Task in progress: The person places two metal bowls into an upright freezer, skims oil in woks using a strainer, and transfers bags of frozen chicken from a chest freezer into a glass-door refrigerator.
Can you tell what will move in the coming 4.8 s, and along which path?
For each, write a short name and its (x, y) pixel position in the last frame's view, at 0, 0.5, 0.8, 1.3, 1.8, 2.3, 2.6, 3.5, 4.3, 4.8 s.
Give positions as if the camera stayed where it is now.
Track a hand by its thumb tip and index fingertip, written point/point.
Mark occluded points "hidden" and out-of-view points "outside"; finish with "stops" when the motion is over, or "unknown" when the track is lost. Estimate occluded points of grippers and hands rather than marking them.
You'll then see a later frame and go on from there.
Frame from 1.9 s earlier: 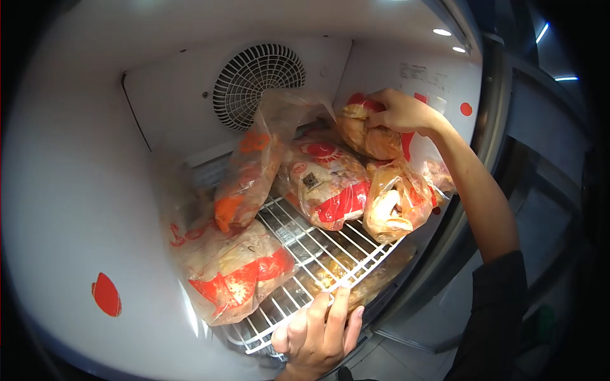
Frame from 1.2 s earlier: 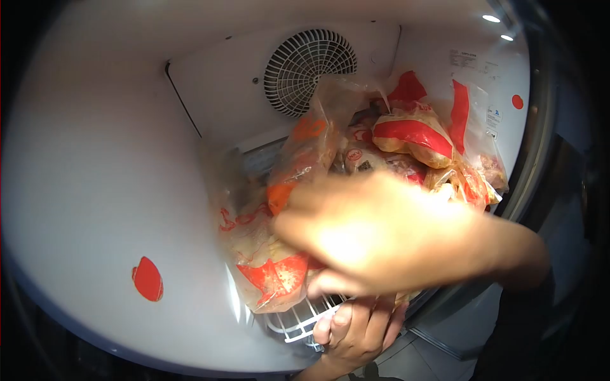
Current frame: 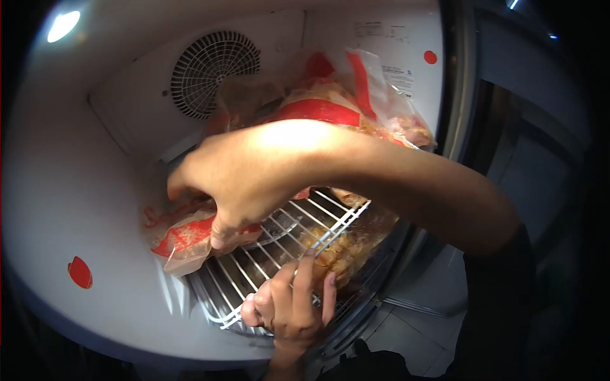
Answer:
yellowish chicken pack with red band: (319, 105) (319, 105) (319, 105) (301, 101) (297, 66) (199, 124) (230, 154) (243, 162) stops
clear red-edged bag of pink chicken: (391, 110) (396, 106) (386, 90) (393, 115) stops
red-topped bag of orange marinated chicken: hidden hidden hidden hidden (328, 102) hidden hidden (302, 82) (309, 89) (308, 95)
left hand: (330, 275)/(304, 256) (325, 276)/(306, 259) (334, 270)/(315, 256) (334, 266)/(313, 258) (325, 263)/(305, 261) (326, 256)/(307, 259) (322, 260)/(307, 260) (327, 256)/(315, 254) (319, 260)/(307, 257) (315, 263)/(309, 252)
right hand: (224, 219)/(197, 186) (383, 90)/(395, 61) (340, 123)/(354, 94) (325, 118)/(315, 77) (317, 61)/(306, 44) (227, 121)/(212, 87) (295, 155)/(237, 122) (316, 60)/(311, 58) (324, 73)/(323, 69) (539, 182)/(537, 165)

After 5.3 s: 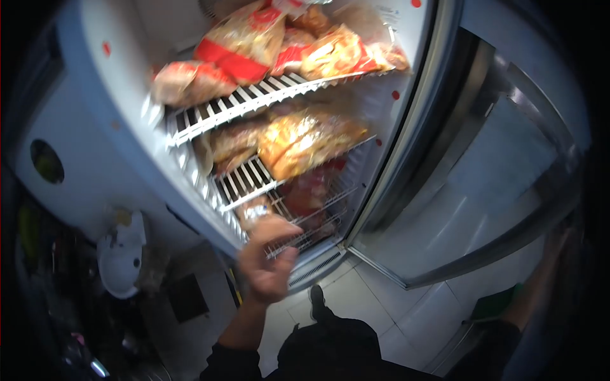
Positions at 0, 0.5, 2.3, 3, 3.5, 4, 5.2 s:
glass refrigerator door: (477, 171) (480, 191) hidden hidden hidden hidden hidden
left hand: (299, 249)/(297, 229) (299, 353)/(298, 353) (452, 224)/(448, 226) (484, 180)/(479, 183) (487, 153)/(483, 153) (502, 126)/(500, 128) (474, 83)/(471, 86)
right hand: (562, 220)/(558, 212) (546, 249)/(539, 235) (509, 274)/(507, 275) (525, 197)/(525, 199) (514, 181)/(513, 184) (514, 169)/(514, 171) (492, 97)/(492, 97)

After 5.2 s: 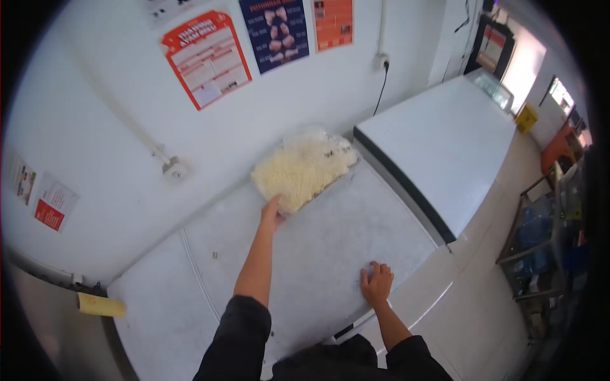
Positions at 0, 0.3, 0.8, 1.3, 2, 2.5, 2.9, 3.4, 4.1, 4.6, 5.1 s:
plastic-wrapped tray of yellow crumbs: (303, 171) (305, 171) (288, 186) (211, 280) (189, 341) stops
white chest freezer lid: (319, 252) (319, 252) (319, 252) (319, 252) (319, 252) (319, 252) (319, 252) (319, 252) (319, 252) (319, 252) (287, 257)
left hand: (280, 198)/(279, 204) (281, 190)/(277, 196) (261, 207)/(262, 209) (179, 309)/(184, 307) (186, 375)/(189, 371) (201, 374)/(206, 373) (202, 372)/(203, 372) (203, 373)/(204, 372) (203, 373)/(205, 371) stops
right hand: (366, 271)/(374, 263) (366, 269)/(375, 262) (366, 273)/(376, 266) (370, 275)/(375, 267) (330, 341)/(335, 333) (324, 337)/(335, 328) (325, 338)/(336, 327) (327, 339)/(337, 325) (323, 342)/(333, 328) stops

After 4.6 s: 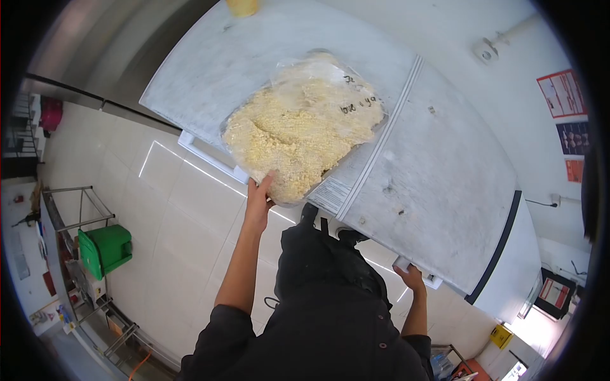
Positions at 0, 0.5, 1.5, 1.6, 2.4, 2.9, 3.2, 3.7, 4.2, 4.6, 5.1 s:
plastic-wrapped tray of yellow crumbs: (303, 128) (305, 128) (312, 124) (316, 124) stops
white chest freezer lid: (434, 181) (435, 182) (500, 104) (498, 106) (491, 91) (509, 94) stops
knotted bag of orange-labelled chicken packs: hidden hidden (446, 221) (446, 221) (446, 221) (446, 221) (446, 221) (451, 221) (452, 224) (429, 207) (432, 205)
left hand: (275, 175)/(265, 170) (271, 174)/(266, 168) (275, 173)/(281, 167) (277, 174)/(284, 167) (315, 254)/(311, 246) (436, 264)/(439, 257) (461, 275)/(464, 270) (458, 234)/(463, 231) (458, 220)/(453, 220) (434, 203)/(425, 202) (427, 214)/(428, 200)

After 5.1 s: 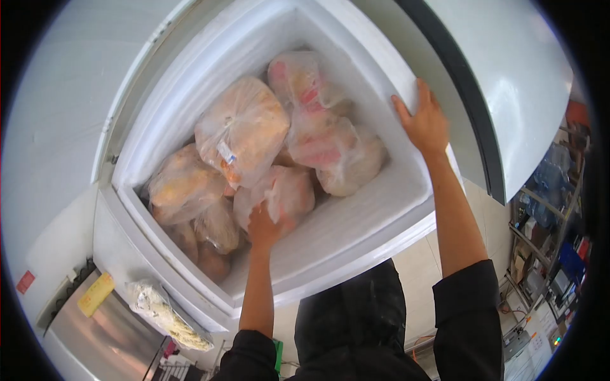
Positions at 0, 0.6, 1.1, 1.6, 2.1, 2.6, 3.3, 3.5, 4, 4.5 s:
knotted bag of orange-labelled chicken packs: (276, 198) (276, 197) (308, 191) stops
frozen chicken pack with red label: hidden hidden hidden (323, 125) hidden hidden (330, 118) (322, 120) (327, 127) (427, 76)
large translucent bag with red-labelled chicken: (307, 105) (307, 105) (323, 90) (316, 98) (319, 92) (310, 94) (310, 96) (307, 97) (307, 99) (430, 120)
left hand: (283, 218)/(267, 201) (299, 212)/(294, 211) (335, 139)/(344, 123) (308, 153)/(306, 148) (339, 121)/(335, 107) (339, 115)/(344, 106) (333, 132)/(337, 125) (332, 137)/(337, 130) (333, 161)/(331, 158) (395, 51)/(382, 54)
right hand: (398, 99)/(421, 81) (398, 99)/(420, 82) (402, 98)/(424, 81) (406, 100)/(426, 82) (406, 100)/(426, 83) (405, 99)/(426, 82) (406, 101)/(427, 83) (407, 99)/(428, 83) stops

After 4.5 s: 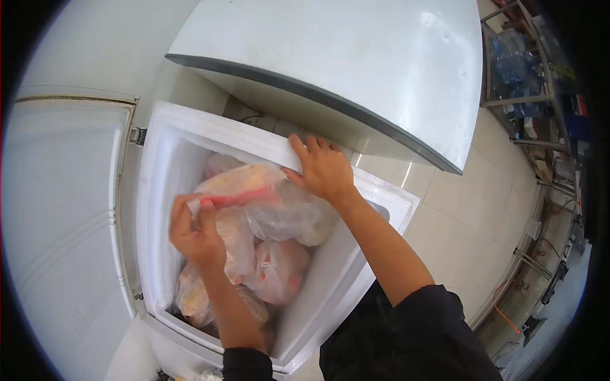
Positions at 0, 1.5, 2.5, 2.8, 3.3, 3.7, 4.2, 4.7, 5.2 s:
frozen chicken pack with red label: (243, 187) (326, 14) stops
large translucent bag with red-labelled chicken: (276, 210) (242, 183) (248, 190) (252, 190) (251, 190) (280, 216) (238, 308) (239, 371) (242, 363)
left hand: (206, 196)/(206, 199) (246, 187)/(238, 188) (250, 180)/(240, 180) (245, 187)/(242, 188) (240, 194)/(237, 191) (255, 228)/(251, 221) (249, 320)/(252, 310) (257, 354)/(258, 338) (249, 367)/(251, 346)
right hand: (289, 169)/(297, 138) (284, 167)/(292, 137) (286, 169)/(293, 137) (285, 167)/(292, 136) (286, 169)/(291, 137) (286, 167)/(294, 137) (284, 175)/(288, 141) outside/(265, 380) (311, 337)/(297, 332)

